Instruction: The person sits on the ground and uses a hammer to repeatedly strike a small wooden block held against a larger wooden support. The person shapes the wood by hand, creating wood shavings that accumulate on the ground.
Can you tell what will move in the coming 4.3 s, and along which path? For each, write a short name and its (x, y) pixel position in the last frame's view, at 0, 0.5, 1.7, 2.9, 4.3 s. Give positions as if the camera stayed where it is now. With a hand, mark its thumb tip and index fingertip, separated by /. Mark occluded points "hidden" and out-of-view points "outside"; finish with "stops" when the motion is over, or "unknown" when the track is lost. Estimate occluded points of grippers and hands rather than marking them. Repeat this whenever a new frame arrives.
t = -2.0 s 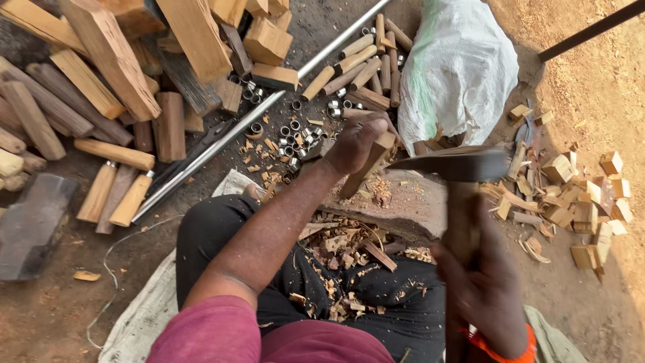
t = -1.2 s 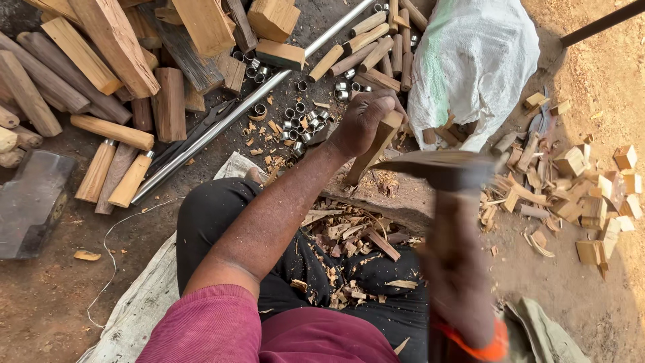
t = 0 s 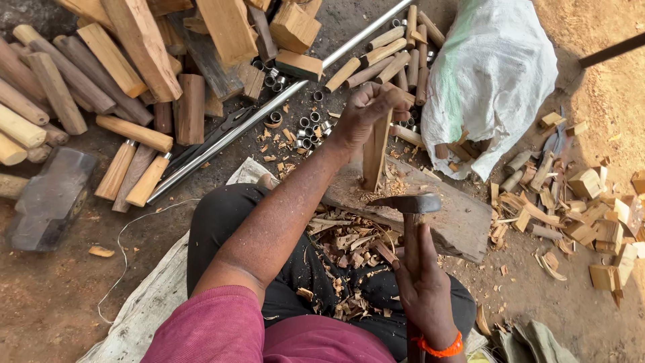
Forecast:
adze hammer with wooden handle: (413, 237) (520, 237) outside (496, 214) (431, 204)
small wooden handle blank: (377, 146) (381, 162) (381, 166) (377, 167) (377, 153)
left hand: (386, 93)/(394, 101) (393, 123)/(402, 139) (396, 130)/(403, 145) (394, 124)/(401, 141) (389, 117)/(399, 136)
right hand: (397, 266)/(426, 226) (464, 277)/(529, 221) (500, 262)/(581, 205) (467, 255)/(505, 220) (421, 237)/(460, 180)

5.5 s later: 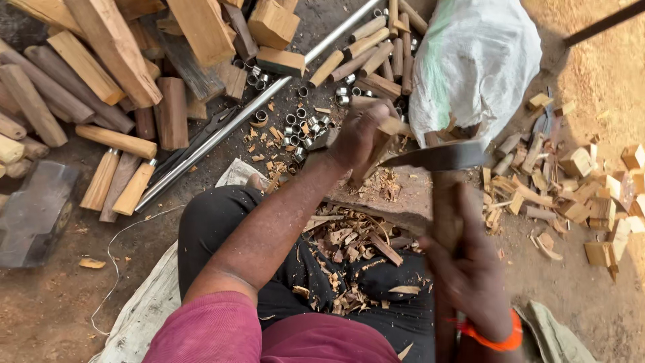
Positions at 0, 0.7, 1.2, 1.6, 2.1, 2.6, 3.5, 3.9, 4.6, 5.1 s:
adze hammer with wooden handle: (445, 200) (546, 230) (541, 219) (439, 204) (420, 213) (438, 226) (421, 212) (445, 199) (492, 200) (450, 196)
small wooden handle blank: (375, 151) (370, 147) (370, 147) (370, 145) (367, 137) (369, 141) (370, 147) (379, 154) (379, 163) (379, 160)
left hand: (380, 105)/(391, 127) (372, 98)/(388, 113) (373, 99)/(389, 114) (375, 100)/(388, 118) (367, 89)/(382, 104) (391, 101)/(379, 90) (381, 97)/(394, 115) (393, 112)/(402, 128) (397, 124)/(406, 138) (398, 120)/(405, 135)
right hand: (427, 243)/(467, 185) (484, 271)/(577, 221) (476, 257)/(545, 209) (417, 241)/(458, 182) (408, 249)/(434, 201) (417, 248)/(458, 206) (414, 257)/(442, 203) (431, 234)/(486, 171) (456, 239)/(532, 164) (428, 236)/(472, 174)

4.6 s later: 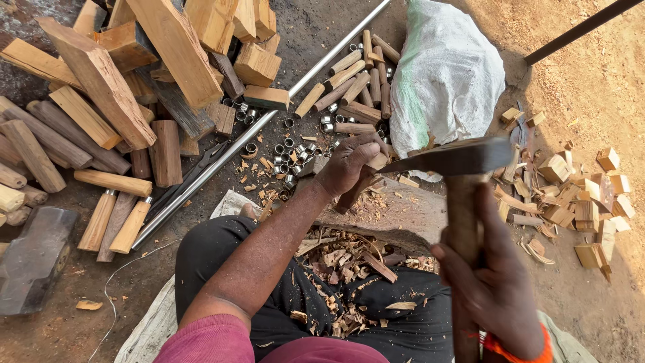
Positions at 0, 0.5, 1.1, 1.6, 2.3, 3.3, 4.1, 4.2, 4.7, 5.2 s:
adze hammer with wooden handle: (462, 207) (428, 207) (408, 218) (395, 211) (453, 233) (402, 233) (405, 239) (405, 240) (408, 237) (413, 230)
small wooden handle blank: (361, 183) (361, 179) (358, 174) (358, 170) (351, 163) (386, 176) (360, 199) (353, 181) (356, 156) (351, 147)
left hand: (373, 144)/(384, 157) (374, 141)/(383, 154) (367, 132)/(378, 145) (364, 126)/(376, 140) (353, 117)/(366, 129) (374, 174)/(368, 160) (344, 200)/(351, 185) (336, 187)/(343, 172) (370, 169)/(366, 144) (361, 139)/(352, 130)
right hand: (434, 247)/(491, 171) (412, 247)/(445, 184) (405, 261)/(425, 206) (396, 253)/(412, 201) (430, 274)/(473, 214) (391, 260)/(415, 220) (392, 268)/(420, 225) (393, 269)/(420, 225) (395, 265)/(421, 224) (399, 258)/(425, 217)

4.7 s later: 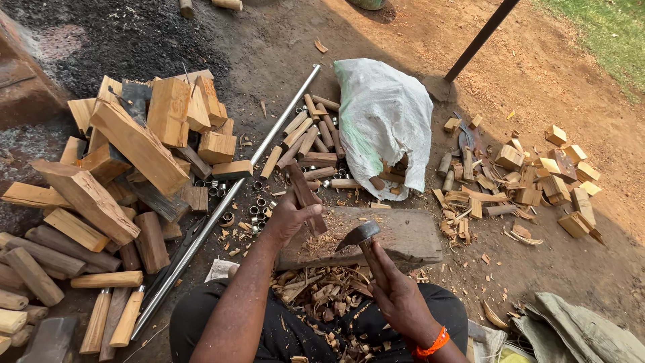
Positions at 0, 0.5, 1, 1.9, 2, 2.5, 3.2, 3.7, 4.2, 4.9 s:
adze hammer with wooden handle: (372, 258) (372, 250) (377, 254) (418, 230) (412, 234) (375, 254) (355, 241) (373, 232) (366, 235) (343, 241)
small wooden handle blank: (305, 199) (300, 192) (299, 199) (301, 205) (301, 205) (297, 206) (299, 205) (294, 210) (291, 210) (286, 211)
left hand: (319, 207)/(313, 185) (304, 183)/(297, 177) (295, 174)/(299, 171) (295, 175)/(303, 187) (294, 176)/(303, 187) (288, 169)/(294, 176) (302, 176)/(305, 183) (287, 177)/(297, 196) (285, 176)/(295, 190) (276, 174)/(287, 194)
right hand: (370, 289)/(378, 242) (370, 281)/(378, 235) (375, 284)/(380, 233) (393, 262)/(409, 193) (391, 259)/(409, 188) (372, 280)/(378, 230) (351, 277)/(349, 216) (363, 267)/(369, 201) (361, 271)/(360, 210) (351, 273)/(342, 218)

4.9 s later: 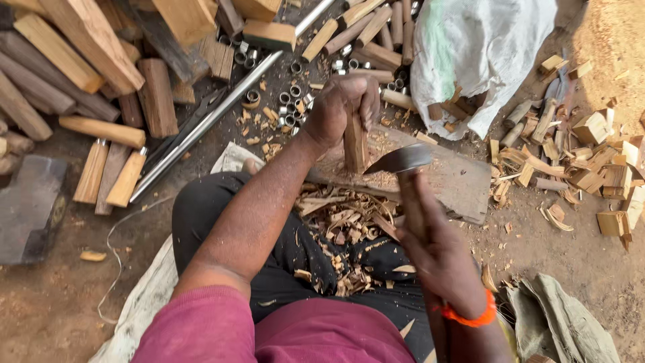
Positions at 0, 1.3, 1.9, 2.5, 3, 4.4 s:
adze hammer with wooden handle: (411, 197) (427, 211) (417, 195) (396, 201) (400, 203) (415, 208)
left hand: (363, 83)/(363, 113) (359, 58)/(372, 86) (370, 95)/(370, 116) (363, 89)/(366, 114) (363, 84)/(367, 112) (371, 76)/(383, 109)
right hand: (403, 232)/(425, 172) (412, 233)/(446, 186) (402, 232)/(434, 164) (396, 232)/(411, 174) (391, 233)/(411, 176) (401, 239)/(431, 188)

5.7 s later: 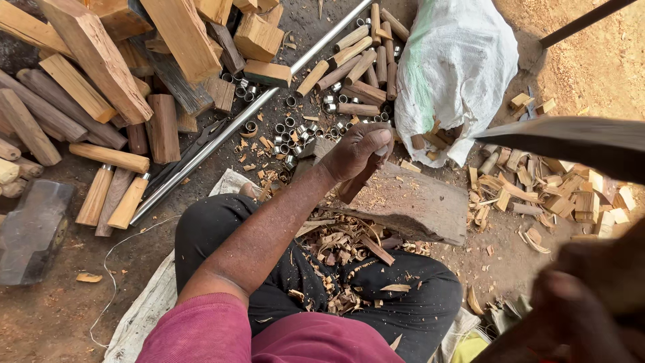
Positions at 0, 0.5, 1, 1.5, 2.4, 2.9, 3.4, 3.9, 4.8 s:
adze hammer with wooden handle: (617, 252) (492, 220) (526, 218) (502, 216) (411, 201) (407, 202) (523, 230) (592, 253) (406, 213)
left hand: (384, 134)/(379, 154) (384, 128)/(379, 145) (382, 131)/(379, 153) (383, 132)/(381, 153) (383, 127)/(382, 150) (379, 118)/(384, 142) (383, 127)/(387, 152) (383, 126)/(387, 152) (370, 106)/(380, 130)
right hand: (478, 260)/(539, 195) (447, 259)/(495, 190) (465, 248)/(534, 178) (472, 262)/(507, 214) (411, 241)/(433, 183) (401, 229)/(413, 168) (473, 260)/(552, 194) (469, 268)/(522, 202) (391, 242)/(413, 192)

